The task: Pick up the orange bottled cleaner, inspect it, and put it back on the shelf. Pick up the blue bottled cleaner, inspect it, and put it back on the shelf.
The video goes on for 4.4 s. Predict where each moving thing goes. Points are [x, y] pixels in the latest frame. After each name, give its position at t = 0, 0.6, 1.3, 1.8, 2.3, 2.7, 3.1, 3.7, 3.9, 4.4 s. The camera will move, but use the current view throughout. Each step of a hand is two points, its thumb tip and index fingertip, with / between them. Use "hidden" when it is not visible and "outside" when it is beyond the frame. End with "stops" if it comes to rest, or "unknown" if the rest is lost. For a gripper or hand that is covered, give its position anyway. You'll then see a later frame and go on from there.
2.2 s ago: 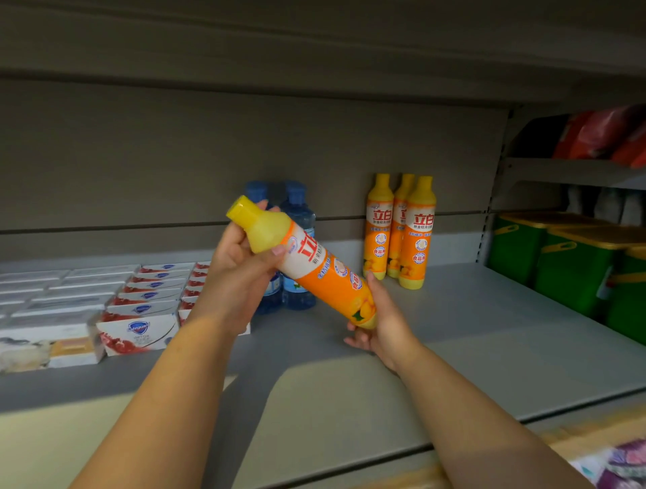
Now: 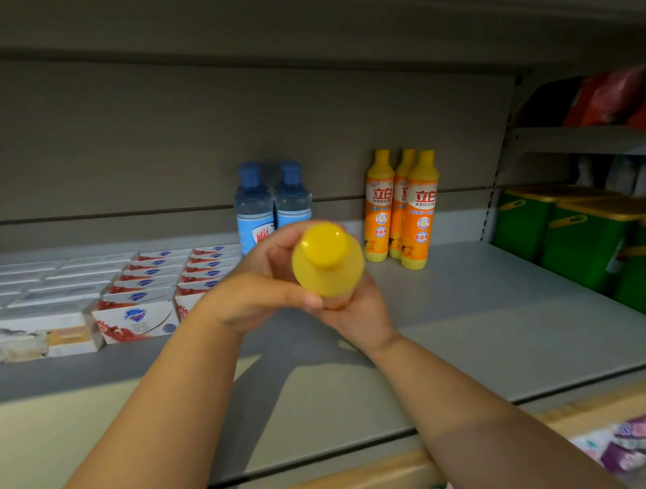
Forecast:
orange cleaner bottle with yellow cap: [329, 266] [311, 264] [289, 266] [370, 237] [388, 216] stops
clear blue cleaner bottle: [293, 214] [293, 214] [293, 214] [293, 214] [293, 214] [293, 214] [293, 214] [293, 214] [293, 214] [300, 236]
left hand: [328, 310]/[349, 236] [262, 224]/[276, 208] [289, 227]/[278, 202] [319, 318]/[317, 302] [320, 319]/[321, 297] [320, 319]/[322, 297] [320, 320]/[322, 299] [317, 319]/[317, 301] [303, 323]/[311, 309] [292, 322]/[301, 305]

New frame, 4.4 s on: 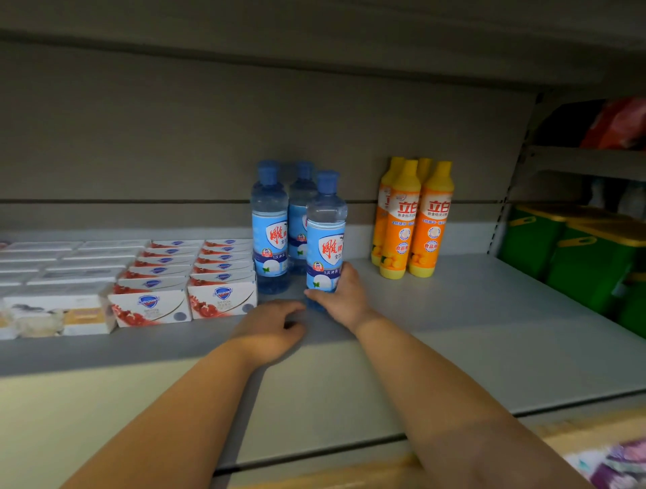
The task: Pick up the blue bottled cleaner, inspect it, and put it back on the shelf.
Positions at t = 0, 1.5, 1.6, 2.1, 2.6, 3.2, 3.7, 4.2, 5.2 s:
clear blue cleaner bottle: [325, 242] [256, 244] [256, 255] [276, 267] [284, 270] [303, 265] [307, 218] [299, 226] [236, 269]
left hand: [298, 320]/[307, 304] [223, 231]/[219, 224] [203, 226]/[225, 230] [255, 268]/[243, 227] [251, 246]/[290, 255] [295, 290]/[272, 248] [333, 177]/[297, 157] [305, 173]/[288, 170] [204, 236]/[235, 228]
right hand: [305, 292]/[327, 269] [297, 254]/[314, 232] [292, 275]/[324, 218] [335, 230]/[324, 254] [276, 301]/[311, 207] [347, 230]/[329, 245] [309, 251]/[281, 271] [310, 249]/[281, 271] [290, 291]/[255, 310]

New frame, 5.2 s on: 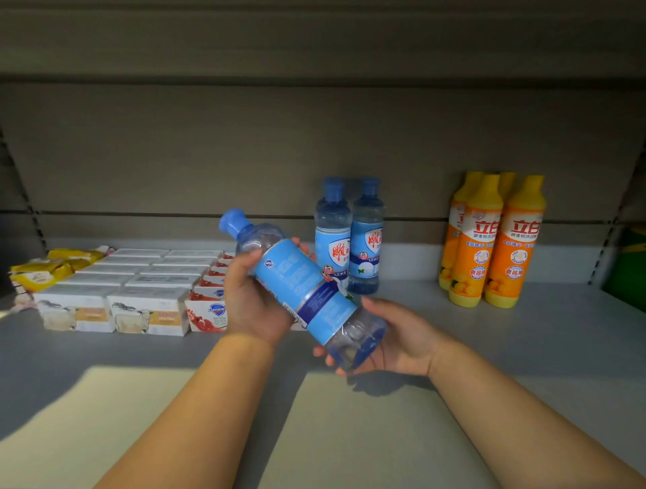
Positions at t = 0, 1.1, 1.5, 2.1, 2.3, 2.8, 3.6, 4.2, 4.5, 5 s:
clear blue cleaner bottle: [301, 288] [395, 275] [424, 263] [421, 239] [428, 236] stops
clear blue cleaner bottle: [366, 238] [366, 238] [366, 238] [366, 238] [366, 238] [366, 238] [389, 252] [349, 286] [333, 266] [351, 258]
left hand: [272, 252]/[301, 245] [348, 294]/[349, 275] [370, 343]/[369, 320] [371, 341]/[372, 324] [372, 341]/[375, 318] [373, 344]/[377, 320] [374, 345]/[371, 324] [360, 280]/[336, 254] [317, 242]/[321, 240] [327, 254]/[305, 231]
right hand: [355, 315]/[316, 331] [365, 314]/[390, 280] [392, 297]/[421, 272] [406, 271]/[434, 259] [410, 269]/[443, 254] [380, 266]/[404, 241] [366, 295]/[389, 276] [357, 327]/[375, 285] [381, 285]/[414, 249] [402, 264]/[411, 255]

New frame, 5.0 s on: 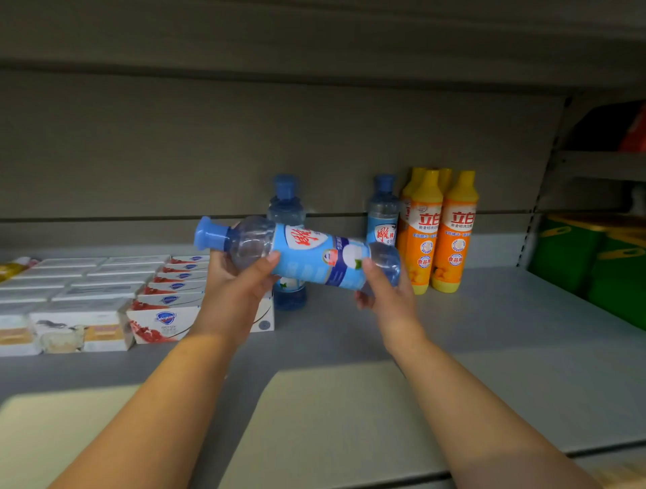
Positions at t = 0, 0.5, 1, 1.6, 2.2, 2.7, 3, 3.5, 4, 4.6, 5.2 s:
clear blue cleaner bottle: [301, 254] [306, 252] [273, 254] [288, 237] [291, 270] [283, 279] [279, 274] [276, 266] [276, 272] [354, 273] [382, 242]
left hand: [279, 251]/[256, 230] [283, 256]/[263, 235] [235, 229]/[250, 236] [253, 234]/[247, 212] [282, 243]/[268, 213] [268, 231]/[261, 223] [284, 251]/[277, 226] [252, 218]/[275, 210] [269, 240]/[279, 236] [316, 300]/[326, 289] [332, 344]/[338, 321]
right hand: [353, 257]/[363, 249] [361, 254]/[362, 253] [324, 278]/[353, 239] [348, 269]/[364, 238] [356, 301]/[309, 349] [350, 301]/[303, 330] [299, 330]/[310, 286] [300, 325]/[309, 279] [311, 297]/[286, 308] [334, 320]/[343, 281] [364, 274]/[389, 259]

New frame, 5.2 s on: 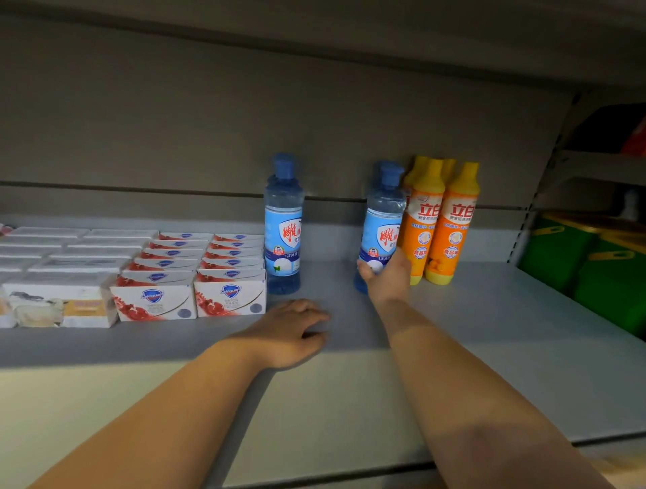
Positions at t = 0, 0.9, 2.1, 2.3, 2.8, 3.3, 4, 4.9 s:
clear blue cleaner bottle: [382, 230] [395, 229] [390, 230] stops
clear blue cleaner bottle: [284, 226] [284, 226] [302, 244] [252, 277] [252, 262] [252, 257] [251, 256] [245, 257]
left hand: [324, 330]/[331, 307] [326, 330]/[331, 307] [269, 287]/[250, 248] [246, 261]/[226, 247] [218, 244]/[237, 241] [207, 241]/[225, 230] [212, 236]/[224, 232] [189, 222]/[216, 246]
right hand: [359, 261]/[385, 248] [373, 255]/[413, 250] [301, 296]/[323, 274] [285, 316]/[305, 277] [291, 284]/[335, 232] [291, 279]/[325, 246] [292, 278]/[334, 228] [289, 282]/[328, 227]

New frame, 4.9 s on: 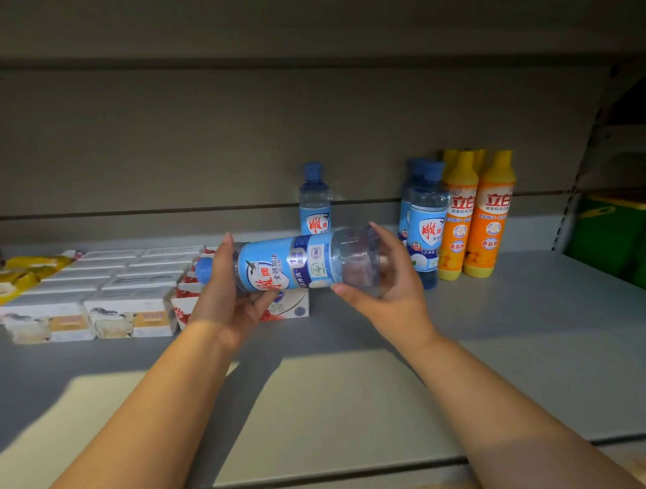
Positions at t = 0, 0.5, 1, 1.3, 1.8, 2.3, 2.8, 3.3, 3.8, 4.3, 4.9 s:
clear blue cleaner bottle: [293, 262] [310, 246] [327, 275] [317, 254] [274, 274] [269, 291] [289, 273] [314, 288] [313, 288] [350, 259] [378, 224]
left hand: [237, 235]/[261, 255] [268, 250]/[270, 239] [344, 289]/[306, 227] [297, 264]/[263, 225] [210, 238]/[242, 237] [215, 244]/[228, 237] [250, 247]/[264, 240] [301, 252]/[276, 211] [298, 253]/[287, 214] [318, 289]/[323, 270] [342, 337]/[346, 315]
right hand: [334, 284]/[367, 228] [359, 257]/[381, 225] [341, 276]/[320, 319] [385, 241]/[360, 257] [327, 311]/[348, 235] [313, 330]/[312, 298] [331, 293]/[337, 243] [316, 331]/[306, 312] [305, 346]/[292, 297] [335, 303]/[344, 266] [360, 253]/[382, 237]

